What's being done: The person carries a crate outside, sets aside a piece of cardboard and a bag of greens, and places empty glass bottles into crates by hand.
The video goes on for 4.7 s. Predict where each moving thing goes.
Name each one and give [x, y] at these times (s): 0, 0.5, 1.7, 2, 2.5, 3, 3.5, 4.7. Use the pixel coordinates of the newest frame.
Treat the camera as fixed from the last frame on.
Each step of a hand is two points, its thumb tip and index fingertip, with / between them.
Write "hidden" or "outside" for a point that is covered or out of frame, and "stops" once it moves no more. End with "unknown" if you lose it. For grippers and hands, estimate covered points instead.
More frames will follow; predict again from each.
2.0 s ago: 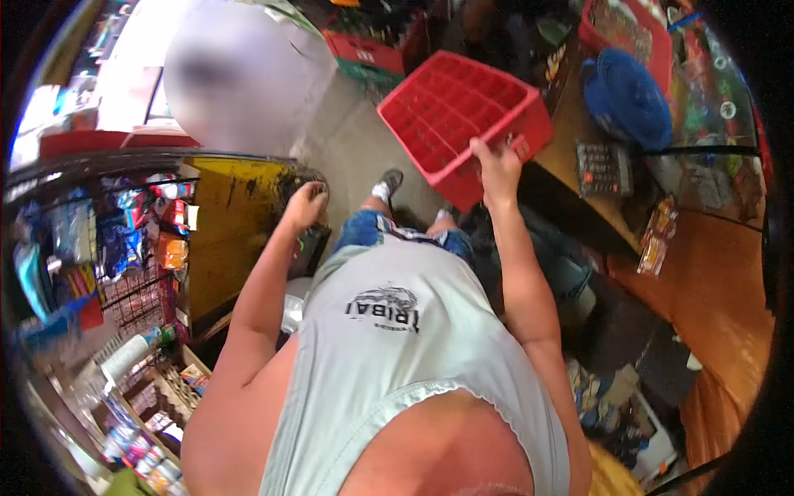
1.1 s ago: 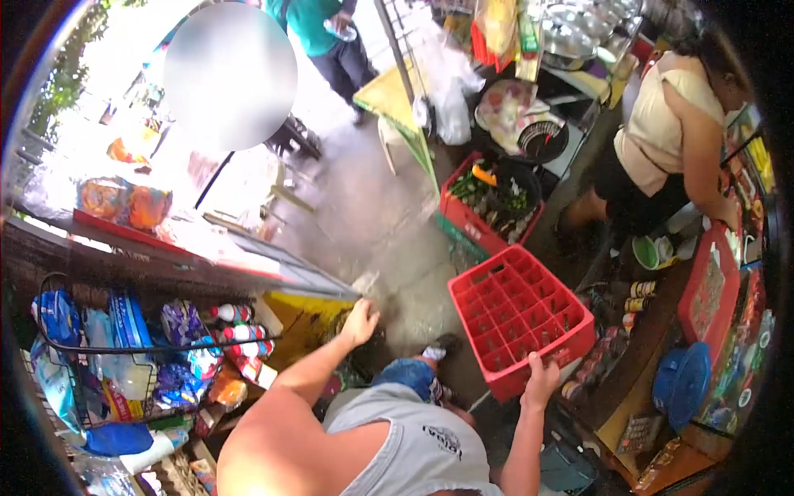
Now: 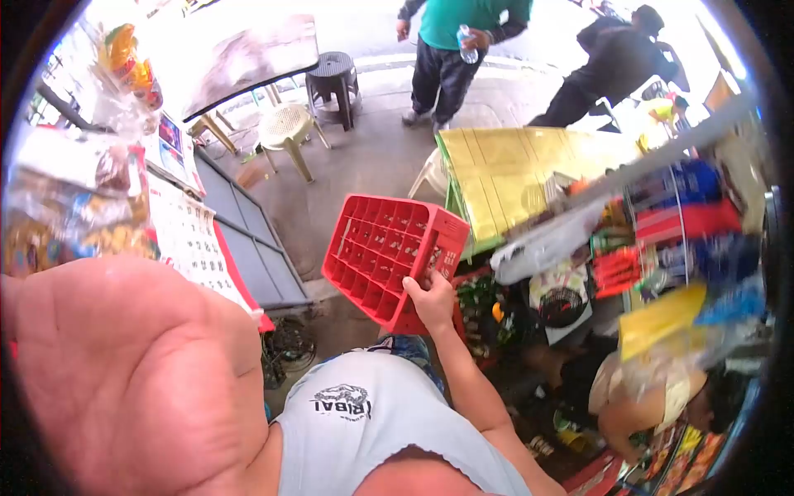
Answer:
red Coca-Cola crate: [395, 260] [377, 60] outside outside outside outside [216, 30] [154, 79]
right hand: [409, 279]/[414, 270] [396, 57]/[402, 58] outside outside outside outside [212, 30]/[213, 30] [150, 72]/[146, 76]

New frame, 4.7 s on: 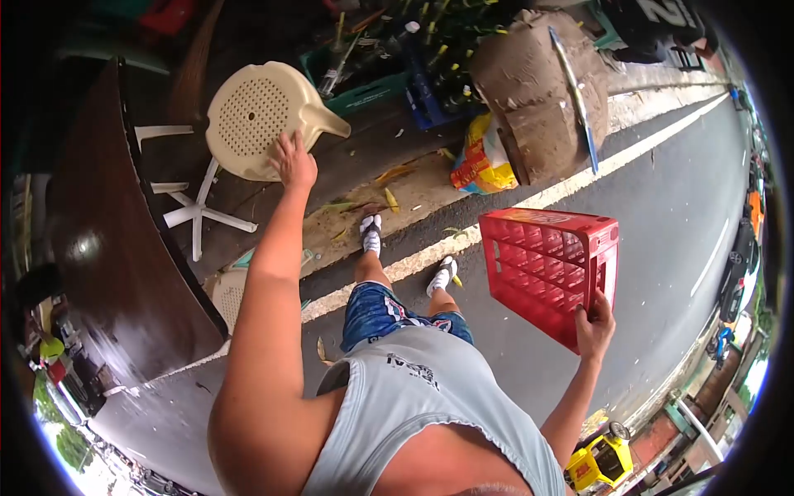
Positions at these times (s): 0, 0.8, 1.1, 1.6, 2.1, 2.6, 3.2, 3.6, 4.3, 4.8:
red Coca-Cola crate: [548, 273] [554, 278] [538, 193] [623, 82] outside outside outside stops
left hand: [304, 154]/[296, 130] [344, 298]/[337, 291] [283, 160]/[297, 169] [256, 162]/[263, 170] [438, 203]/[426, 200] [518, 319]/[505, 316] unknown
right hand: [584, 307]/[596, 287] [600, 292]/[604, 276] [600, 241]/[607, 219] [717, 169]/[717, 156] outside unknown

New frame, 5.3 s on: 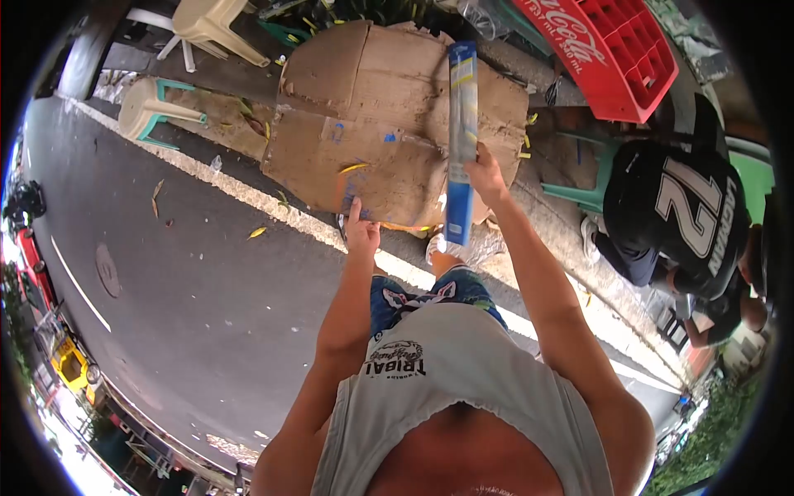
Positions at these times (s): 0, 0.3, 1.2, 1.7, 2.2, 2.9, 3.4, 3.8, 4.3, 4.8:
worn brown cardboard sheet: [391, 126] [392, 135] [383, 143] [373, 139] [363, 138] [365, 134] [382, 141] [382, 141] [390, 146] [392, 135]
long blue and clear wiper package: [462, 143] [465, 135] [409, 148] [412, 146] [416, 165] [404, 158] [411, 154] [411, 154] [425, 150] [431, 181]
left hand: [357, 200]/[356, 192] [358, 197]/[354, 193] [322, 209]/[316, 202] [318, 213]/[318, 206] [299, 210]/[324, 196] [299, 206]/[327, 196] [297, 176]/[265, 161] [334, 141]/[311, 98] [407, 93]/[406, 62] [451, 73]/[472, 26]
right hand: [464, 164]/[466, 143] [469, 153]/[463, 136] [397, 181]/[420, 157] [420, 106]/[444, 69] [412, 89]/[413, 72] [414, 100]/[460, 82] [458, 204]/[466, 205] [434, 225]/[459, 237] [395, 213]/[426, 209] [401, 232]/[435, 227]

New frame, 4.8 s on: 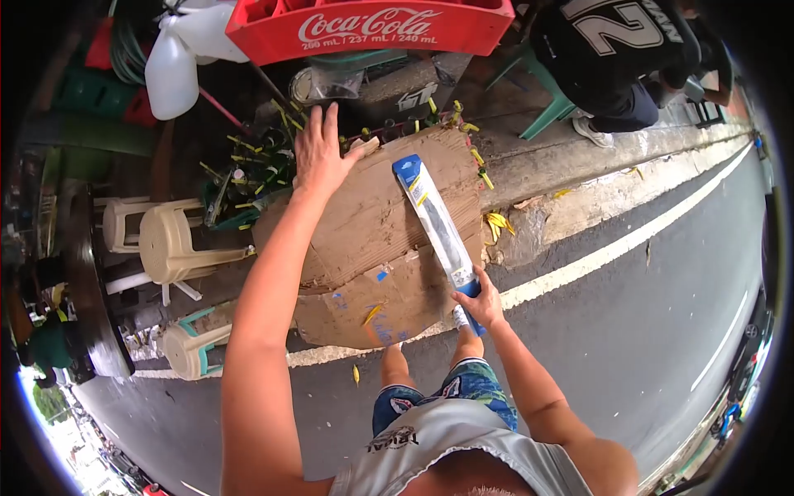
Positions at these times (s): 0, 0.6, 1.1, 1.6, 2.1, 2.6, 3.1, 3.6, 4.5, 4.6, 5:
worn brown cardboard sheet: [378, 236] [393, 234] [366, 249] [348, 274] [326, 260] [358, 285] [359, 292] [347, 232] [404, 266] [394, 248] [376, 216]
long blue and clear wiper package: [439, 238] [437, 242] [422, 221] [434, 224] [415, 193] [447, 212] [494, 231] [535, 324] [406, 346] [405, 333] hidden
clear plastic bag of greens: hidden hidden hidden hidden [383, 235] [383, 235] [383, 235] [383, 235] [353, 290] [350, 296] [336, 321]
left hand: [364, 152]/[336, 104] [358, 188]/[330, 158] [402, 351]/[398, 349] [382, 334]/[375, 322] [380, 349]/[353, 326] [379, 322]/[366, 314] [342, 348]/[324, 331] [309, 316]/[293, 293] [403, 337]/[383, 318] [396, 315]/[378, 306] [354, 261]/[355, 247]
right hand: [455, 295]/[477, 265] [446, 291]/[462, 271] [424, 265]/[437, 256] [423, 245]/[419, 226] [410, 222]/[412, 223] [458, 237]/[446, 224] [509, 255]/[501, 217] [546, 329]/[533, 319] [424, 270]/[410, 267] [422, 265]/[407, 262] [382, 253]/[369, 251]

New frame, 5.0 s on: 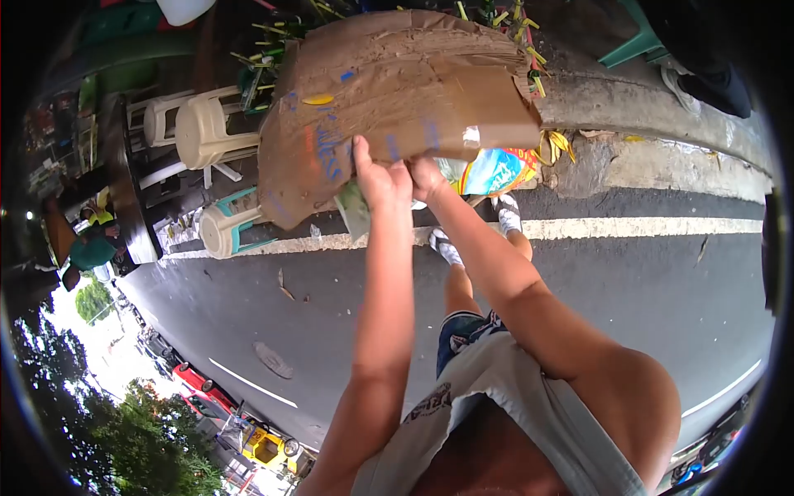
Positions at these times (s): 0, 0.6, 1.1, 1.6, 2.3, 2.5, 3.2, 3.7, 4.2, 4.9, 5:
worn brown cardboard sheet: [397, 99] [392, 115] [392, 127] [329, 204] [416, 110] [367, 133] [369, 125] [376, 114] [328, 167] [349, 174] [357, 172]
long blue and clear wiper package: hidden hidden hidden hidden hidden [344, 254] [371, 240] [367, 248] [397, 242] [428, 236] [444, 229]
clear plastic bag of greens: [354, 208] hidden hidden hidden [334, 137] hidden hidden hidden [405, 89] [356, 98] [361, 99]
left hand: [353, 145]/[364, 130] [371, 200]/[336, 165] [338, 206]/[291, 191] [290, 262]/[255, 232] [301, 192]/[316, 150] [309, 164]/[304, 153] [330, 156]/[315, 151] [324, 162]/[329, 149] [322, 235]/[327, 216] [337, 221]/[352, 210] [347, 223]/[361, 212]

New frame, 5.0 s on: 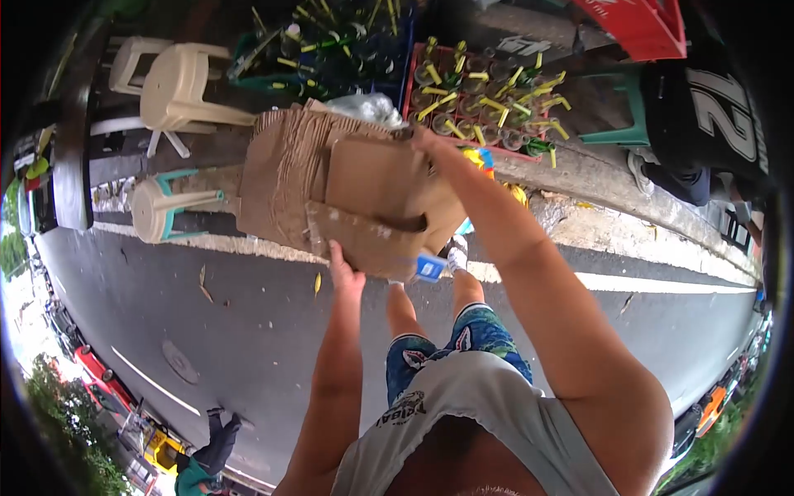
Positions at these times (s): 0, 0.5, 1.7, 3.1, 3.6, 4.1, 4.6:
red Coca-Cola crate: [635, 25] [635, 25] [616, 31] [490, 95] stops
worn brown cardboard sheet: [350, 188] [358, 185] [356, 186] [356, 187] [333, 189] [322, 222] [325, 233]
long blue and clear wiper package: [429, 267] [443, 255] [440, 252] [440, 254] [436, 261] [391, 298] [388, 309]
clear plastic bag of greens: [363, 110] [363, 100] [360, 102] [347, 103] [326, 111] [308, 157] [318, 163]
left hand: [330, 241]/[342, 232] [344, 234]/[355, 224] [342, 236]/[359, 228] [338, 242]/[349, 230] [333, 244]/[349, 228] [320, 257]/[336, 244] [311, 265]/[328, 251]
right hand: [392, 141]/[400, 139] [405, 121]/[411, 120] [667, 42]/[655, 30] [445, 230]/[472, 178] [310, 140]/[344, 93] [296, 196]/[331, 167] [309, 202]/[340, 186]

